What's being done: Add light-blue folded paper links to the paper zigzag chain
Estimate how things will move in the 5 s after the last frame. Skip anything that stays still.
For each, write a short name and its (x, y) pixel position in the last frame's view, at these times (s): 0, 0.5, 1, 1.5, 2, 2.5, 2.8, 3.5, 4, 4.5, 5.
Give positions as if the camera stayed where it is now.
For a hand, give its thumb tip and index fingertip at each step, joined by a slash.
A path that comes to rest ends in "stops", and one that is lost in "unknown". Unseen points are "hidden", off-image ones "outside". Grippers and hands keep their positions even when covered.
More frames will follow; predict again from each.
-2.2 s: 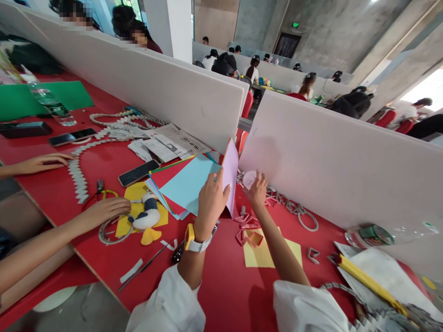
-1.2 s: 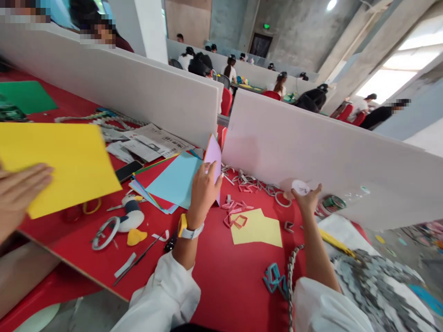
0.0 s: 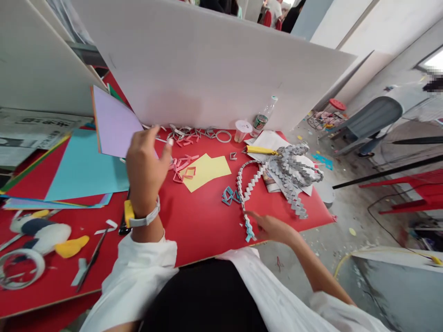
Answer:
gray zigzag paper chain with light-blue end: (240, 175) (235, 171) (258, 164) (254, 166) (250, 161) (244, 161) (250, 161) (248, 164) (249, 163) (228, 174) (228, 174)
light-blue folded paper link: hidden hidden (205, 165) (210, 143) (180, 134) (199, 152) (207, 137) (205, 144) (211, 141) (209, 144) (220, 135)
left hand: (173, 143)/(164, 124) (222, 201)/(224, 196) (208, 170)/(205, 171) (211, 139)/(211, 139) (187, 141)/(179, 139) (197, 150)/(193, 137) (207, 152)/(196, 127) (206, 141)/(201, 139) (202, 138)/(197, 139) (205, 139)/(203, 137) (210, 145)/(212, 144)
right hand: (258, 233)/(246, 217) (237, 211)/(239, 204) (238, 157)/(233, 150) (235, 132)/(237, 143) (208, 153)/(206, 149) (198, 159)/(192, 146) (212, 140)/(214, 145) (210, 139)/(211, 144) (207, 141)/(208, 141) (210, 145)/(209, 138) (223, 139)/(221, 132)

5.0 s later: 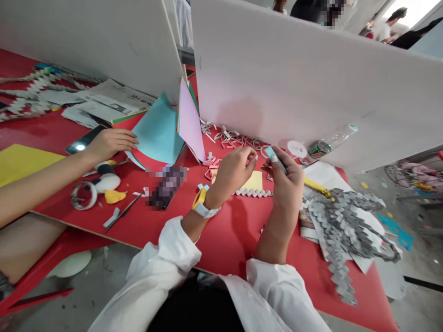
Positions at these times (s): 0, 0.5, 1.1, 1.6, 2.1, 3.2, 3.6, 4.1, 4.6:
gray zigzag paper chain with light-blue end: (260, 194) (260, 194) (260, 194) (260, 194) (260, 194) (254, 192) (253, 200) (254, 197) (232, 224)
light-blue folded paper link: (270, 152) (219, 251) outside (258, 250) (255, 246) (246, 221) (239, 223) (244, 222) (220, 203)
left hand: (255, 158)/(257, 158) (258, 165)/(259, 166) (260, 149)/(259, 155) (161, 222)/(160, 219) (158, 227)/(158, 224) (221, 211)/(218, 199) (222, 227)/(224, 215) (211, 204)/(214, 195) (209, 202)/(212, 196)
right hand: (272, 158)/(272, 149) (199, 254)/(214, 249) outside (247, 251)/(253, 252) (246, 243)/(252, 244) (243, 219)/(239, 216) (238, 224)/(236, 223) (246, 223)/(241, 222) (222, 203)/(218, 200)

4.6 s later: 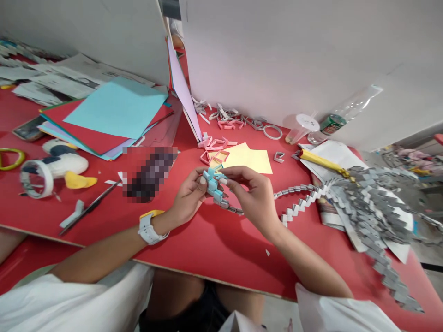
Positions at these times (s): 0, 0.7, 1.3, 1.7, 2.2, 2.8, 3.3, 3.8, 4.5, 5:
light-blue folded paper link: (223, 177) (227, 186) (227, 189) (230, 188) (226, 186) (226, 187) (224, 186) (229, 191) (230, 187) (226, 187)
left hand: (206, 179)/(210, 173) (212, 177)/(215, 172) (211, 180)/(216, 166) (210, 180)/(216, 165) (209, 179)/(216, 165) (212, 179)/(221, 173) (213, 181)/(220, 168) (216, 187)/(224, 168) (215, 182)/(219, 168) (214, 179)/(215, 166)
right hand: (226, 177)/(220, 173) (221, 174)/(224, 173) (226, 179)/(223, 180) (221, 178)/(223, 178) (224, 177)/(223, 179) (218, 177)/(221, 177) (222, 179)/(227, 173) (225, 181)/(232, 171) (225, 181)/(225, 185) (224, 176)/(218, 174)

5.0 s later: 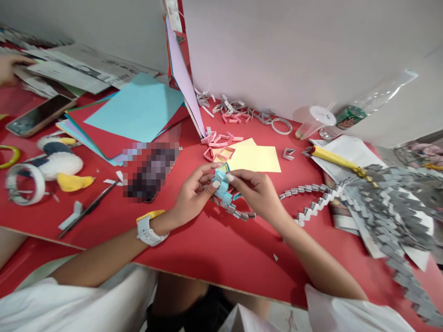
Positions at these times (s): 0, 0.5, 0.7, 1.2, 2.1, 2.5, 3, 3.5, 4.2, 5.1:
gray zigzag paper chain with light-blue end: (248, 216) (253, 222) (255, 221) (246, 224) (253, 232) (262, 233) (256, 229) (259, 232) (258, 233) (238, 230)
light-blue folded paper link: (233, 190) (240, 185) (233, 186) (224, 182) (226, 186) (231, 195) (226, 184) (234, 196) (230, 198) (224, 191)
left hand: (220, 182)/(220, 166) (220, 187)/(224, 174) (220, 185)/(223, 176) (221, 184)/(223, 175) (223, 189)/(223, 179) (230, 199)/(230, 189) (224, 189)/(225, 177) (225, 203)/(237, 188) (228, 201)/(236, 189) (218, 200)/(211, 199)
right hand: (231, 178)/(223, 176) (238, 190)/(233, 183) (233, 194)/(225, 188) (236, 184)/(231, 188) (236, 190)/(237, 176) (238, 194)/(241, 184) (231, 186)/(230, 187) (245, 196)/(249, 184) (244, 200)/(244, 193) (236, 193)/(234, 197)

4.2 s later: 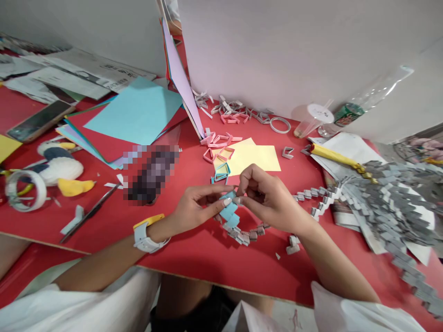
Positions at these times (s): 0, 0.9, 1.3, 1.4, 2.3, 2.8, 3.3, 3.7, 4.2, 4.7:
gray zigzag paper chain with light-blue end: (259, 232) (239, 229) (250, 228) (247, 229) (246, 230) (239, 233) (245, 244) (254, 244) (257, 252) (257, 246)
light-blue folded paper link: (230, 198) (224, 191) (220, 186) (220, 186) (218, 189) (221, 187) (221, 190) (223, 197) (229, 202) (226, 196)
left hand: (228, 202)/(235, 189) (218, 201)/(211, 200) (212, 191)/(205, 195) (212, 193)/(205, 195) (213, 199)/(204, 203) (221, 194)/(227, 195) (222, 197)/(230, 202) (226, 204)/(231, 211) (229, 206)/(232, 216) (225, 191)/(221, 183)
right hand: (244, 200)/(244, 192) (235, 193)/(234, 197) (236, 190)/(230, 190) (235, 192)/(229, 193) (235, 195)/(235, 206) (235, 199)/(235, 204) (233, 196)/(231, 196) (234, 203)/(221, 196) (232, 207)/(224, 194) (230, 202)/(223, 189)

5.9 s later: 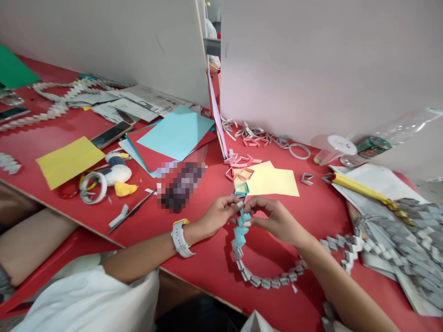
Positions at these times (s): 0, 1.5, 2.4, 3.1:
gray zigzag paper chain with light-blue end: (278, 281) (280, 270) (274, 278) (274, 285)
light-blue folded paper link: (244, 217) (235, 205) (239, 213) (239, 211)
left hand: (245, 201)/(245, 208) (231, 195)/(239, 198) (243, 206)/(245, 206) (230, 200)/(235, 195)
right hand: (245, 221)/(245, 214) (245, 208)/(242, 204) (244, 205)/(234, 214) (242, 202)/(232, 212)

